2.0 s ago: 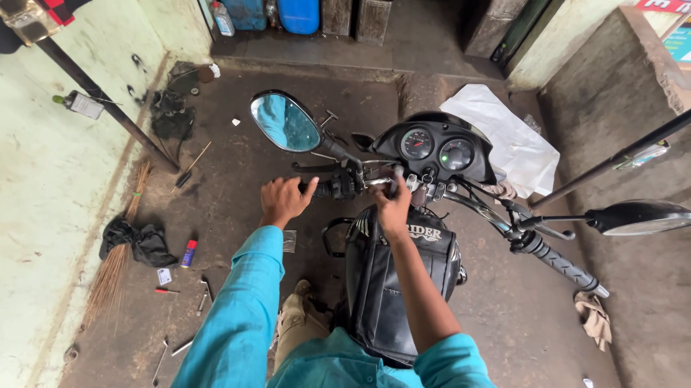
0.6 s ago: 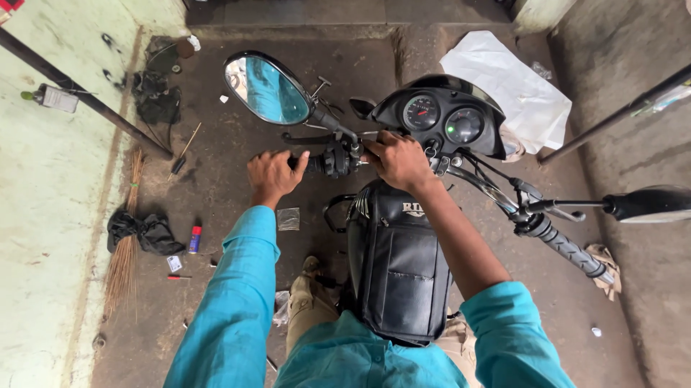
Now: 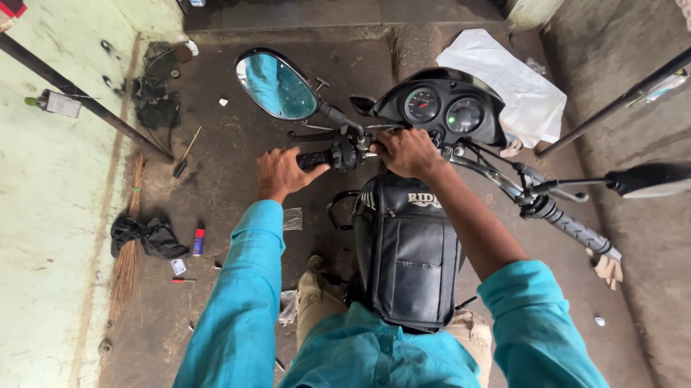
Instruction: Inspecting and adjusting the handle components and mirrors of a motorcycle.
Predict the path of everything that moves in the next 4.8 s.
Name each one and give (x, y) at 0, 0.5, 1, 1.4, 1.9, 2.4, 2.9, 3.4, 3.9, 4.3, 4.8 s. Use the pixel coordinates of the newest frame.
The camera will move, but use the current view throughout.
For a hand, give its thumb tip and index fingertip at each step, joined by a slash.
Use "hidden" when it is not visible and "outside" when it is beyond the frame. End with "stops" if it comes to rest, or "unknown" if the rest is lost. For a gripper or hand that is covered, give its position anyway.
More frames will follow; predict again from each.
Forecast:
motorcycle handlebar: (441, 154) (433, 152) (436, 162) (426, 153) (425, 154) (429, 165) (427, 160) (432, 158) (435, 156) (436, 159) (439, 153)
left hand: (323, 167)/(295, 151) (324, 166)/(294, 154) (323, 168)/(294, 155) (323, 168)/(292, 151) (322, 170)/(293, 154) (322, 172)/(291, 152) (319, 175)/(290, 157) (320, 175)/(291, 159) (320, 178)/(291, 160) (320, 179)/(290, 164) (350, 161)/(337, 144)
right hand: (371, 147)/(380, 139) (366, 143)/(378, 135) (369, 151)/(378, 143) (349, 149)/(375, 141) (351, 153)/(382, 141) (358, 149)/(387, 134) (374, 163)/(378, 149) (376, 151)/(371, 138) (375, 155)/(370, 146) stops

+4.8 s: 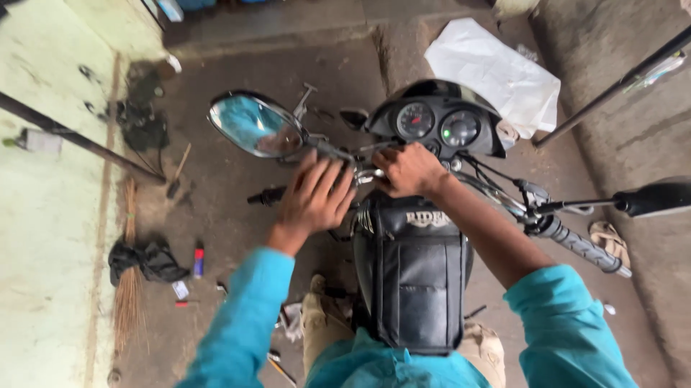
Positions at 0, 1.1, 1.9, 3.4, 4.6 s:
motorcycle handlebar: (445, 172) (421, 157) (438, 163) stops
oval rear-view mirror: (256, 125) (253, 113) (261, 121) (255, 125) (251, 170)
silver open-end wrench: (370, 174) (389, 169) (367, 167) (365, 171) (405, 265)
left hand: (351, 186)/(335, 168) (343, 138)/(321, 143) (346, 176)/(327, 144) (361, 173)/(344, 151) (349, 177)/(345, 177)
right hand: (373, 176)/(377, 159) (394, 182)/(397, 183) (375, 168)/(371, 156) (373, 150)/(386, 162) (417, 256)/(429, 268)

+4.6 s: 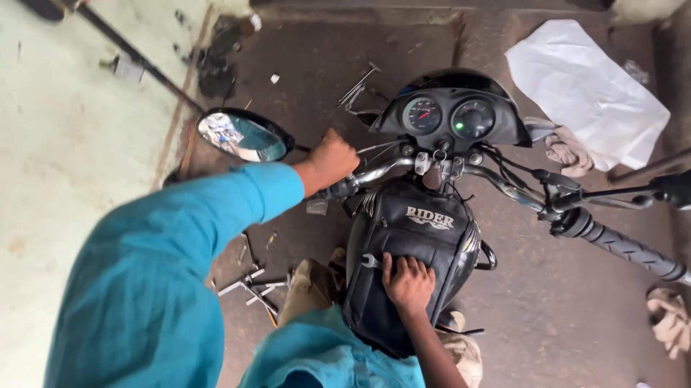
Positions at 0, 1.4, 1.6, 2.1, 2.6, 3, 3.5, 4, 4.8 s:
motorcycle handlebar: (437, 165) (424, 177) (424, 175) (418, 165) (414, 174) (419, 174) (459, 162) (470, 155) (468, 145)
oval rear-view mirror: (244, 136) (242, 227) (236, 224) (234, 250) (217, 234) (244, 248) (244, 248) (292, 91) (300, 68)
silver open-end wrench: (374, 262) (381, 275) (382, 277) (369, 273) (376, 273) (488, 263) (630, 249) (633, 241) (615, 236)
left hand: (343, 162)/(339, 162) (344, 215)/(342, 213) (327, 217)/(330, 202) (327, 230)/(320, 226) (331, 220)/(329, 222) (338, 274)/(321, 257) (339, 153)/(331, 134) (281, 14)/(306, 19) (291, 30)/(297, 40)
right hand: (387, 256)/(398, 272) (399, 263)/(403, 278) (401, 265)/(405, 276) (388, 260)/(394, 275) (372, 273)/(394, 277) (591, 176)/(599, 161) (609, 246)/(623, 257) (613, 242)/(621, 260) (601, 234)/(603, 252)

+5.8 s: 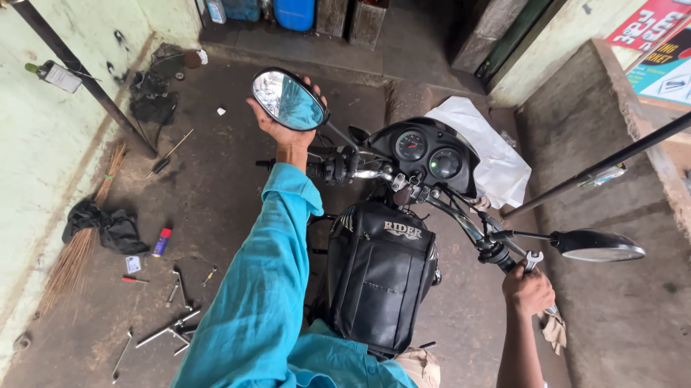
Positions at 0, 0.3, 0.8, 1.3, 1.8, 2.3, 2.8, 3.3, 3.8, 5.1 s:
motorcycle handlebar: (411, 189) (409, 187) (408, 182) (421, 187) (417, 184) (410, 184) (406, 185) (406, 188) (411, 184) (393, 187)
oval rear-view mirror: (288, 100) (290, 104) (404, 141) stops
oval rear-view mirror: (599, 247) (599, 247) (599, 247) (595, 240) (597, 235) (590, 231) (588, 227) (576, 227) (574, 223) (576, 233)
silver open-end wrench: (532, 262) (531, 259) (514, 251) (512, 248) (510, 247) (508, 247) (508, 244) (511, 246) (513, 244) (501, 260)
left hand: (244, 102)/(292, 75) (241, 104)/(286, 78) (532, 213)/(520, 197) (622, 236)/(573, 228) (557, 251)/(606, 209) (551, 244)/(603, 205) (543, 248)/(592, 199) (488, 225)/(483, 217) (500, 227)/(487, 223) (518, 235)/(508, 224)
right hand: (523, 259)/(524, 274) (520, 259)/(523, 271) (507, 253)/(514, 255) (506, 254)/(511, 255) (504, 253)/(512, 253) (503, 251)/(513, 253) (502, 249)/(512, 249) (507, 248)/(517, 246) (508, 250)/(519, 248) (510, 252)/(510, 256)

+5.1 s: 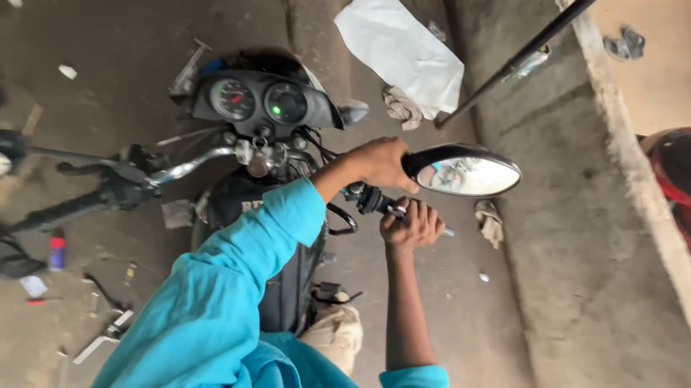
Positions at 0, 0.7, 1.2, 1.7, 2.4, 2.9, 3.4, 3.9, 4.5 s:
motorcycle handlebar: (260, 153) (261, 149) (257, 155) (261, 156) (256, 156) (270, 161) (260, 161) (251, 152) (246, 130)
oval rear-view mirror: (464, 171) (452, 210) (451, 245) (460, 250) (456, 238) (467, 213) (455, 141) (437, 107) (422, 109)
silver open-end wrench: (397, 211) (373, 204) hidden hidden hidden (396, 214) (433, 164) (420, 161) (417, 157)
left hand: (402, 186)/(396, 172) (416, 188)/(413, 144) (420, 194)/(414, 155) (419, 194)/(415, 162) (421, 189)/(411, 159) (410, 191)/(404, 161) (398, 139)/(383, 141) (367, 133)/(352, 133) (352, 140)/(344, 126)
right hand: (405, 201)/(408, 203) (367, 218)/(381, 209) (380, 211)/(380, 197) (376, 213)/(376, 200) (370, 209)/(382, 199) (388, 215)/(402, 212) (429, 172)/(438, 166) (419, 163)/(425, 159) (412, 161)/(422, 160)

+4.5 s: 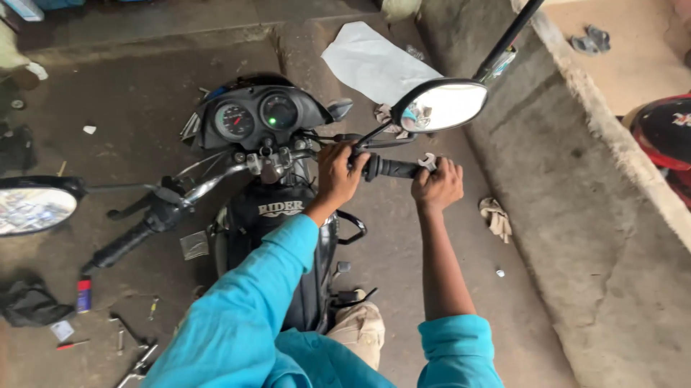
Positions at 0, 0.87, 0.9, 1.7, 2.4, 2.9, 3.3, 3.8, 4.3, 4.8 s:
motorcycle handlebar: (269, 161) (260, 167) (259, 164) (251, 169) (262, 167) (253, 171) (251, 176) (247, 178) (234, 179) (242, 175)
oval rear-view mirror: (441, 106) (395, 180) stops
silver open-end wrench: (429, 163) (286, 171) (277, 162) (311, 192) (343, 220) (394, 200) (387, 218) (395, 209) (386, 216) hidden
left hand: (367, 155)/(357, 144) (154, 220)/(134, 212) (153, 223)/(133, 214) (152, 231)/(136, 225) (149, 226)/(129, 215) (135, 220)/(118, 211) (137, 223)/(120, 196) (134, 225)/(110, 191) (123, 227)/(106, 203) (118, 213)/(88, 173)
right hand: (425, 167)/(433, 165) (284, 179)/(293, 171) (275, 169)/(285, 164) (265, 152)/(275, 145) (342, 220)/(344, 212) (391, 208)/(401, 203) (379, 218)/(398, 211) (387, 217)/(403, 205) (375, 224)/(390, 204) (360, 240)/(379, 191)

